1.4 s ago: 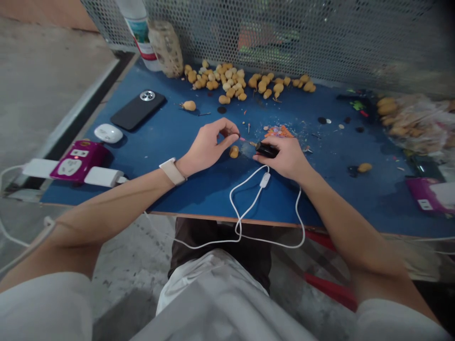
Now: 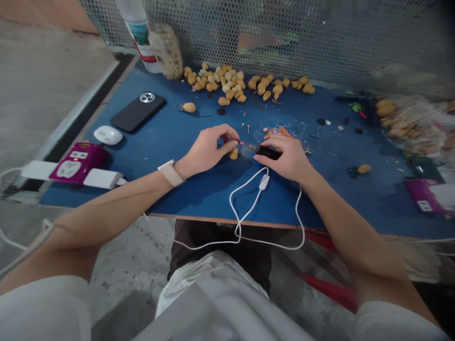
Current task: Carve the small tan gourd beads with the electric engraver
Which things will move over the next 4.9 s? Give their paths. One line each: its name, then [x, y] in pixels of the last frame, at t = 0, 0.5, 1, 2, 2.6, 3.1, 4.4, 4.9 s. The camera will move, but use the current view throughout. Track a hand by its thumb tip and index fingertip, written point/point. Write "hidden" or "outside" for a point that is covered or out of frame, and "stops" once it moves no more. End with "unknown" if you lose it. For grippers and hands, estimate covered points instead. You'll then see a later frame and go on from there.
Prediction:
left hand: [234, 143]/[235, 144] [235, 145]/[236, 145] [250, 157]/[242, 145] [254, 164]/[249, 152] [254, 172]/[247, 155] [253, 166]/[247, 153] [249, 152]/[254, 154] [246, 146]/[255, 150]
right hand: [249, 158]/[255, 152] [251, 158]/[255, 152] [252, 160]/[254, 151] [248, 167]/[251, 153] [250, 168]/[249, 155] [252, 163]/[253, 151] stops

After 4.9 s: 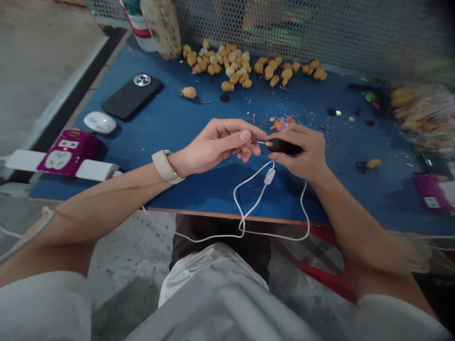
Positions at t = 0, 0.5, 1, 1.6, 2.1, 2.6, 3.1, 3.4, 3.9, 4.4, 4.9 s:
black corded electric engraver: [283, 146] [283, 146] [282, 146] [282, 146] [278, 151] [277, 155] [274, 159] [276, 156] [291, 144] stops
dark red-tipped grinding bit: [257, 141] [255, 141] [256, 142] [256, 141] [257, 146] [256, 146] [254, 151] [255, 148] [270, 138] [267, 146] [268, 144]
left hand: [256, 136]/[262, 141] [258, 148]/[256, 140] [259, 144]/[257, 143] [259, 141]/[254, 143] [263, 144]/[252, 147] [252, 147]/[256, 149] [251, 153]/[248, 159] [254, 154]/[254, 149] [251, 152]/[259, 146] [259, 151]/[258, 147] [261, 149]/[258, 146]
right hand: [257, 154]/[261, 142] [259, 152]/[260, 140] [257, 153]/[260, 141] [259, 151]/[261, 140] [260, 149]/[256, 149] [257, 149]/[250, 151] [255, 156]/[250, 157] [257, 152]/[251, 154] [272, 145]/[268, 145] [273, 151]/[264, 153] [272, 149]/[264, 150]

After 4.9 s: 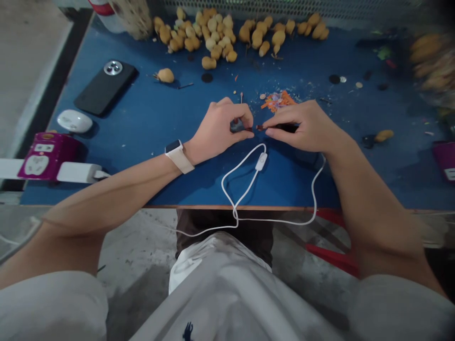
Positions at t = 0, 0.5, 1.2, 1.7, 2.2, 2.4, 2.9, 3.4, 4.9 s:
black corded electric engraver: [284, 127] [284, 126] [277, 137] [275, 135] [279, 122] [274, 126] [267, 128] [271, 128] [272, 128]
small tan gourd bead: hidden hidden [229, 135] [226, 128] [231, 113] [229, 124] [228, 129] [233, 131] [233, 128]
dark red-tipped grinding bit: [259, 127] [258, 126] [256, 128] [254, 120] [256, 103] [245, 113] [238, 121] hidden hidden
left hand: [251, 133]/[248, 131] [245, 128]/[244, 125] [230, 145]/[232, 135] [234, 139]/[228, 133] [235, 116]/[238, 117] [232, 132]/[233, 125] [227, 137]/[233, 126] [232, 140]/[232, 128] [231, 134]/[232, 130]
right hand: [263, 132]/[256, 134] [264, 130]/[255, 132] [254, 160]/[265, 145] [251, 163]/[261, 139] [260, 131]/[254, 117] [259, 135]/[255, 125] [253, 136]/[248, 126] [259, 133]/[252, 127] [257, 132]/[250, 121]

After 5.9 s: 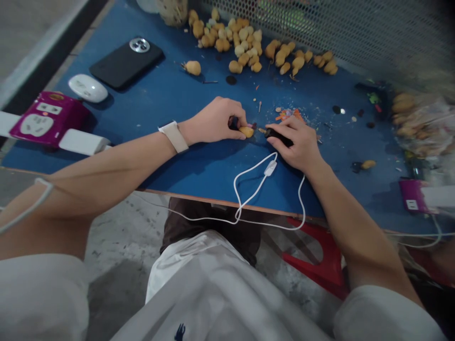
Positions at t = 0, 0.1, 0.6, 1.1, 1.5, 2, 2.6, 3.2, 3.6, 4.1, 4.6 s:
small tan gourd bead: [247, 132] [246, 132] [246, 131] [245, 130] [247, 126] [251, 124] [256, 122] stops
dark red-tipped grinding bit: hidden hidden hidden [253, 133] [245, 150] hidden hidden hidden hidden hidden hidden
left hand: [245, 137]/[243, 132] [244, 137]/[242, 132] [243, 136]/[242, 133] [243, 136]/[241, 132] [237, 131]/[244, 125] [250, 147]/[246, 153] [254, 115]/[241, 115] [258, 118]/[247, 119] [258, 122]/[246, 125] [252, 100]/[244, 111] [253, 95]/[243, 106]

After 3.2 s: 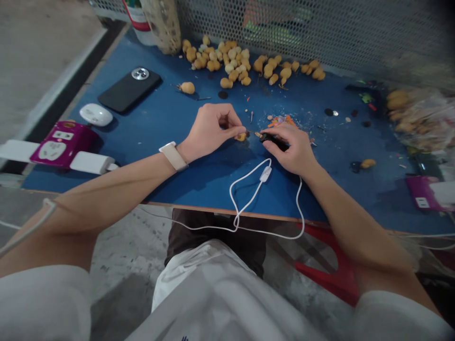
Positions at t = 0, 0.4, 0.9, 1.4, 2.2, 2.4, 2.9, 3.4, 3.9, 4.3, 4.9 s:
left hand: [250, 127]/[240, 129] [250, 132]/[240, 134] [242, 113]/[237, 122] [243, 108]/[236, 118] [244, 124]/[247, 127] [244, 125]/[247, 126] [241, 121]/[244, 126] [238, 137]/[241, 132] stops

